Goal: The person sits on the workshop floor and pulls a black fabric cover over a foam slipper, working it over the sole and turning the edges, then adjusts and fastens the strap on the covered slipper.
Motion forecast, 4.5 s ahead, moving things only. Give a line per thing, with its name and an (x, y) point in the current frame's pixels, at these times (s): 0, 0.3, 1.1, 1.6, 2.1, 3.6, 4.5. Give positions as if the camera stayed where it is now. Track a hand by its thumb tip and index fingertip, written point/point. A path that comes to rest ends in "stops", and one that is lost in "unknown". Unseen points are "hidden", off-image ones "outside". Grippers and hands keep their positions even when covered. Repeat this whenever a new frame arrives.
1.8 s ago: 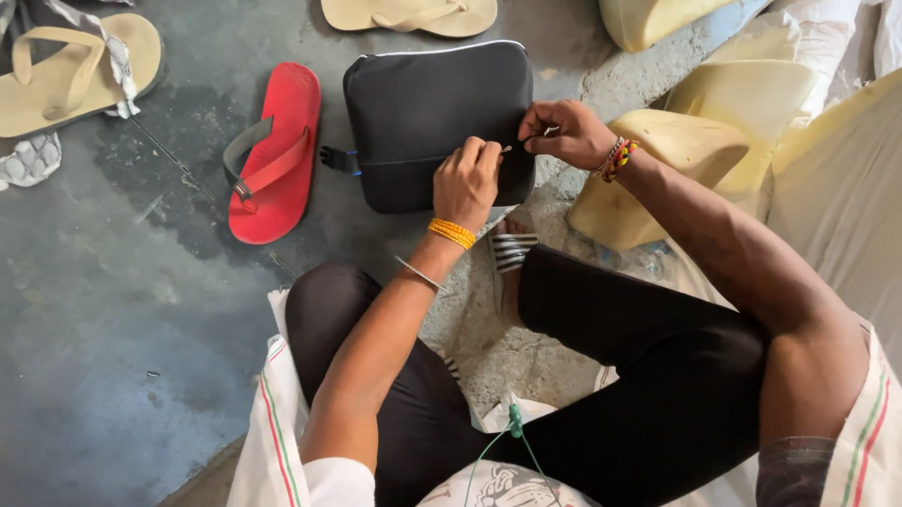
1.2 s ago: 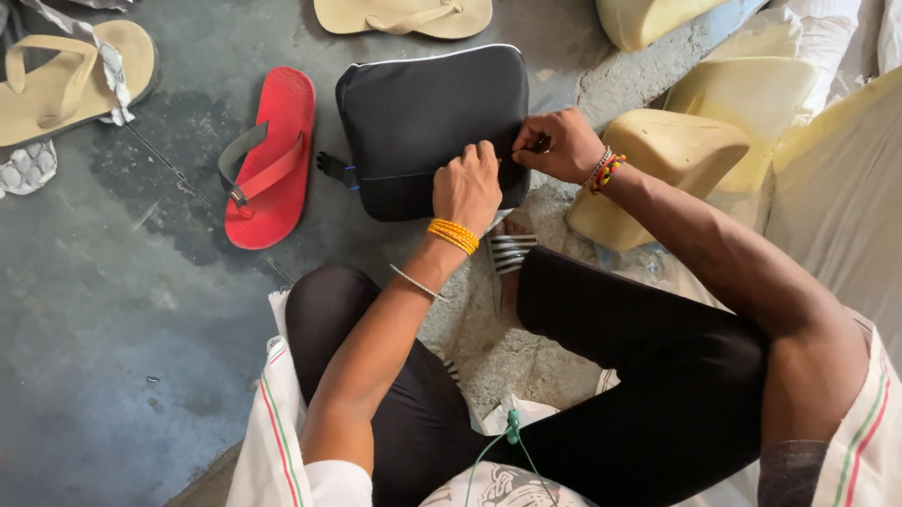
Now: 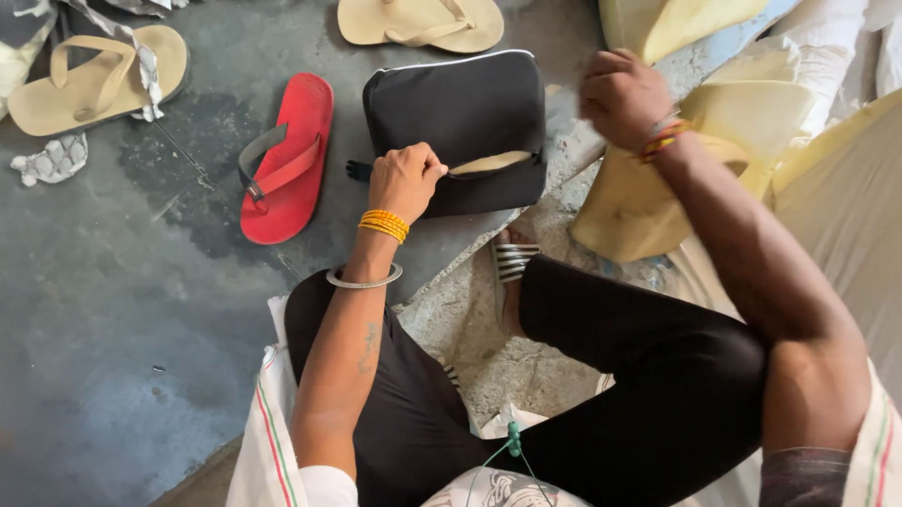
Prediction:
black fabric-covered foam cushion with white piping: (455, 132) (460, 125) (482, 112) (472, 132) (492, 98) (525, 84) (508, 93)
left hand: (447, 162)/(433, 168) (446, 160)/(434, 167) (455, 141)/(445, 139) (428, 116)/(373, 94) (422, 127)/(380, 96) (515, 99)/(500, 60) (459, 95)/(470, 81)
right hand: (586, 109)/(581, 117) (442, 175)/(452, 161) (559, 112)/(575, 119) (539, 134)/(549, 94) (583, 135)/(611, 13) (563, 94)/(562, 80) (504, 132)/(509, 105)

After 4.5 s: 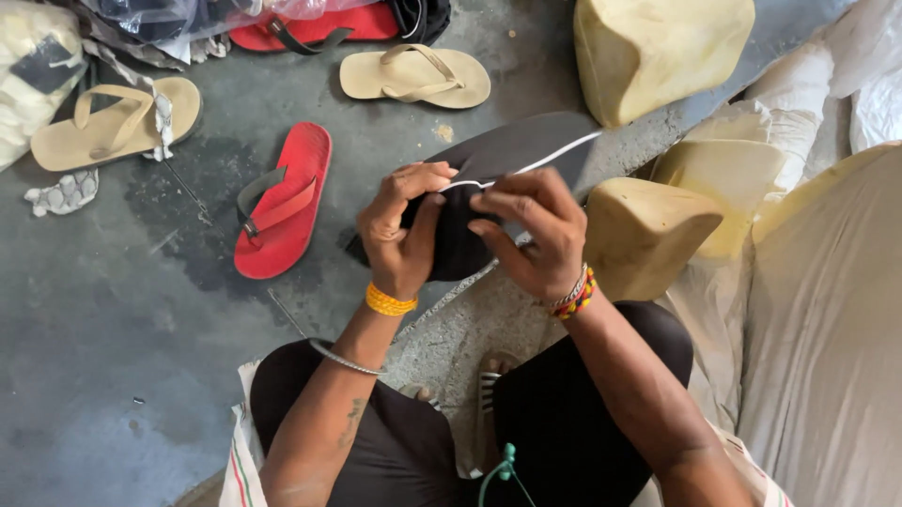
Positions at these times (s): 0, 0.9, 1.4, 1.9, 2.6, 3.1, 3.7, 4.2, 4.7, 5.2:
black fabric-covered foam cushion with white piping: (479, 190) (448, 252) (461, 242) (464, 226) (468, 253) (445, 206) (464, 213) (447, 231) (447, 229) (454, 253)
left hand: (434, 190)/(443, 180) (444, 225)/(447, 206) (435, 206)/(435, 193) (404, 192)/(411, 191) (425, 212)/(431, 202) (293, 161)/(305, 161) (432, 230)/(410, 181) (428, 198)/(410, 196) (414, 197)/(405, 198) (456, 215)/(448, 202)
right hand: (476, 225)/(480, 203) (468, 226)/(476, 217) (475, 207)/(485, 202) (467, 261)/(459, 196) (439, 252)/(437, 204) (522, 192)/(537, 132) (518, 172)/(531, 173) (462, 210)/(458, 187) (481, 208)/(485, 170) (468, 218)/(473, 190)

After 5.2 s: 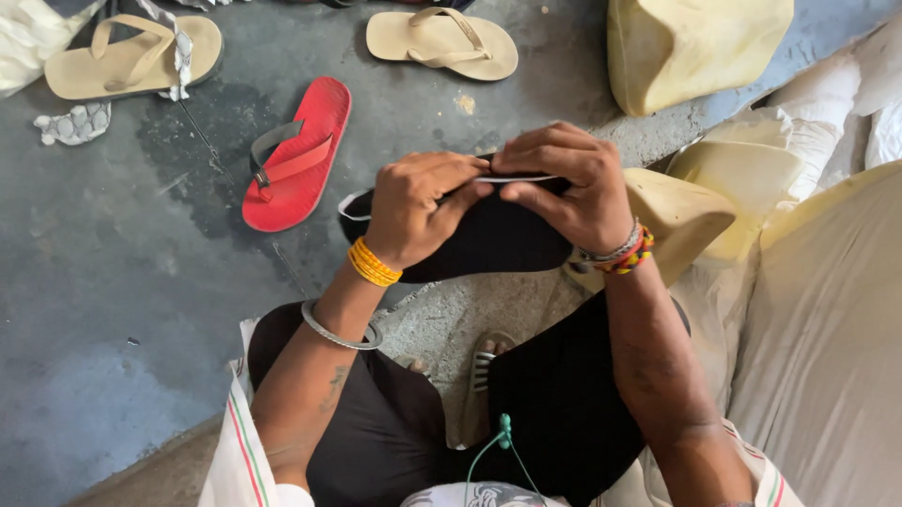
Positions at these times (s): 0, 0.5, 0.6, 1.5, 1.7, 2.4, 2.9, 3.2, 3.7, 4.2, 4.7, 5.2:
black fabric-covered foam cushion with white piping: (479, 225) (484, 225) (483, 228) (474, 205) (473, 210) (401, 158) (402, 126) (433, 119) (453, 114) (470, 134) (473, 91) (450, 82)
left hand: (486, 186)/(478, 173) (503, 206)/(493, 173) (502, 202)/(494, 179) (376, 136)/(409, 122) (373, 129)/(409, 128) (225, 120)/(278, 141) (235, 123)/(286, 144) (298, 135)/(343, 119) (452, 162)/(333, 100) (424, 174)/(378, 141) (368, 135)/(378, 128) (299, 112)/(316, 82)
right hand: (499, 190)/(508, 161) (500, 177)/(510, 169) (504, 170)/(515, 170) (523, 159)/(503, 140) (519, 160)/(503, 156) (510, 207)/(520, 162) (484, 203)/(526, 192) (479, 159)/(513, 123) (509, 155)/(520, 153) (456, 203)/(470, 194) (511, 153)/(538, 140) (507, 160)/(536, 144)

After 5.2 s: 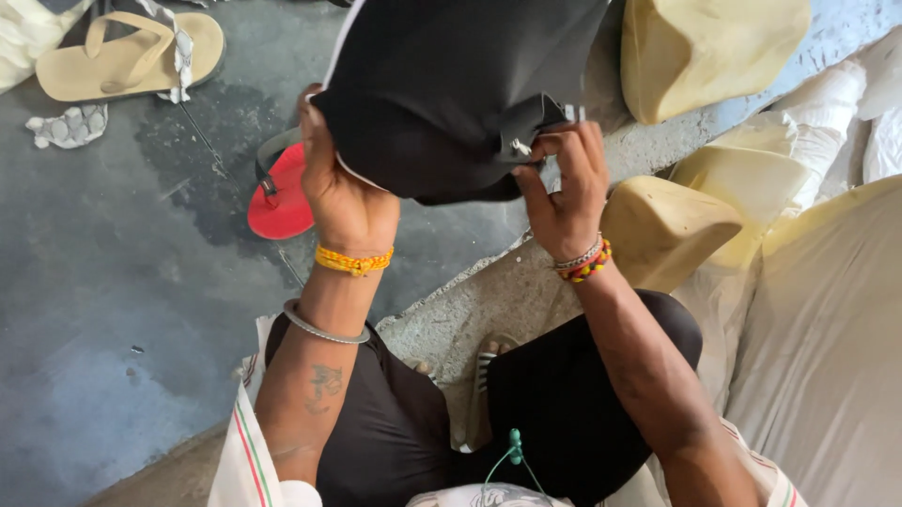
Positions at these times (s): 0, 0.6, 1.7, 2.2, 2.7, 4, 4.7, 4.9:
black fabric-covered foam cushion with white piping: (458, 92) (450, 97) (423, 86) (368, 81) (364, 76) (560, 91) (537, 178) (519, 216)
left hand: (306, 120)/(324, 90) (464, 183)/(426, 150) (427, 181)/(412, 134) (392, 129)/(329, 104) (407, 142)/(365, 113) (481, 205)/(445, 180) (456, 207)/(391, 99) (437, 249)/(377, 83)
right hand: (513, 169)/(543, 155) (473, 204)/(496, 195) (533, 176)/(551, 162) (458, 203)/(510, 218) (484, 172)/(527, 144) (558, 193)/(564, 142) (612, 132)/(581, 116) (612, 108)/(574, 103)

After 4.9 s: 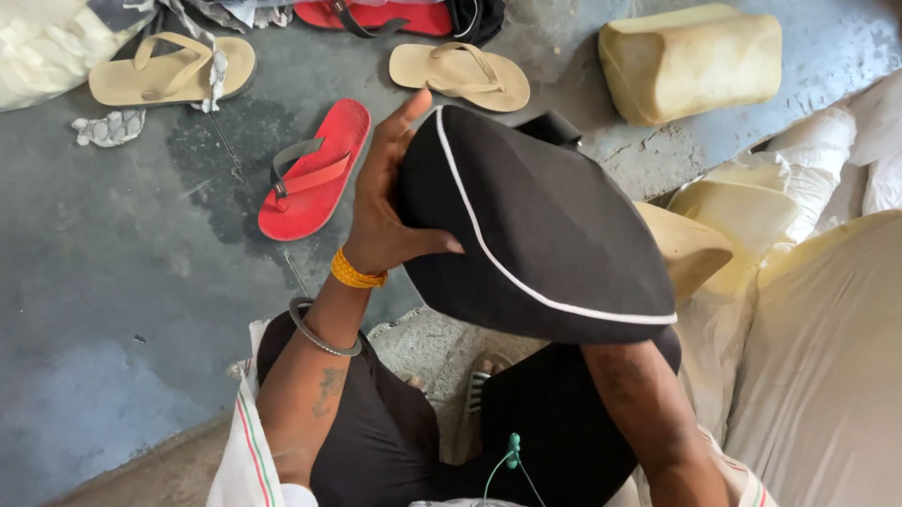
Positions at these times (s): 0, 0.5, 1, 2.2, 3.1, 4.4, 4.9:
black fabric-covered foam cushion with white piping: (533, 228) (473, 173) (474, 201) (462, 206) (460, 173) (431, 189) (438, 141)
left hand: (460, 246)/(417, 97) (447, 197)/(391, 110) (494, 207)/(457, 154) (456, 166)/(428, 114) (364, 165)/(435, 137) (440, 206)/(469, 170) (392, 135)/(371, 113)
right hand: (622, 137)/(587, 132) (515, 214)/(540, 151) (502, 217)/(524, 202) (495, 205)/(489, 176) (562, 133)/(594, 85) (449, 263)/(481, 144) (534, 205)/(505, 114)

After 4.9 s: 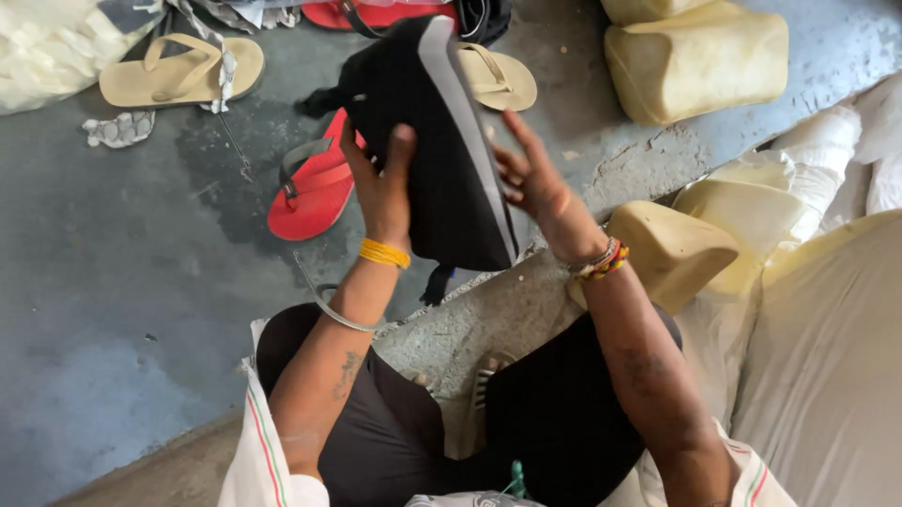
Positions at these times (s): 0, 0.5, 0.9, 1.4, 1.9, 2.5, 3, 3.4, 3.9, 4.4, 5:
black fabric-covered foam cushion with white piping: (437, 141) (528, 128) (542, 176) (511, 140) (510, 143) (514, 138) (512, 148) (519, 206) (519, 162) (518, 169) (498, 180)
left hand: (391, 134)/(370, 112) (440, 177)/(436, 119) (460, 167)/(450, 119) (427, 158)/(435, 128) (432, 153)/(443, 132) (430, 152)/(435, 123) (440, 150)/(438, 117) (442, 169)/(459, 130) (474, 186)/(463, 127) (467, 193)/(467, 138) (452, 190)/(455, 137)
right hand: (532, 203)/(503, 113) (589, 190)/(570, 140) (574, 187)/(578, 144) (571, 190)/(567, 165) (582, 178)/(568, 158) (613, 149)/(583, 139) (616, 152)/(589, 140) (594, 178)/(597, 160) (622, 146)/(634, 107) (626, 147)/(646, 120) (598, 149)/(606, 140)

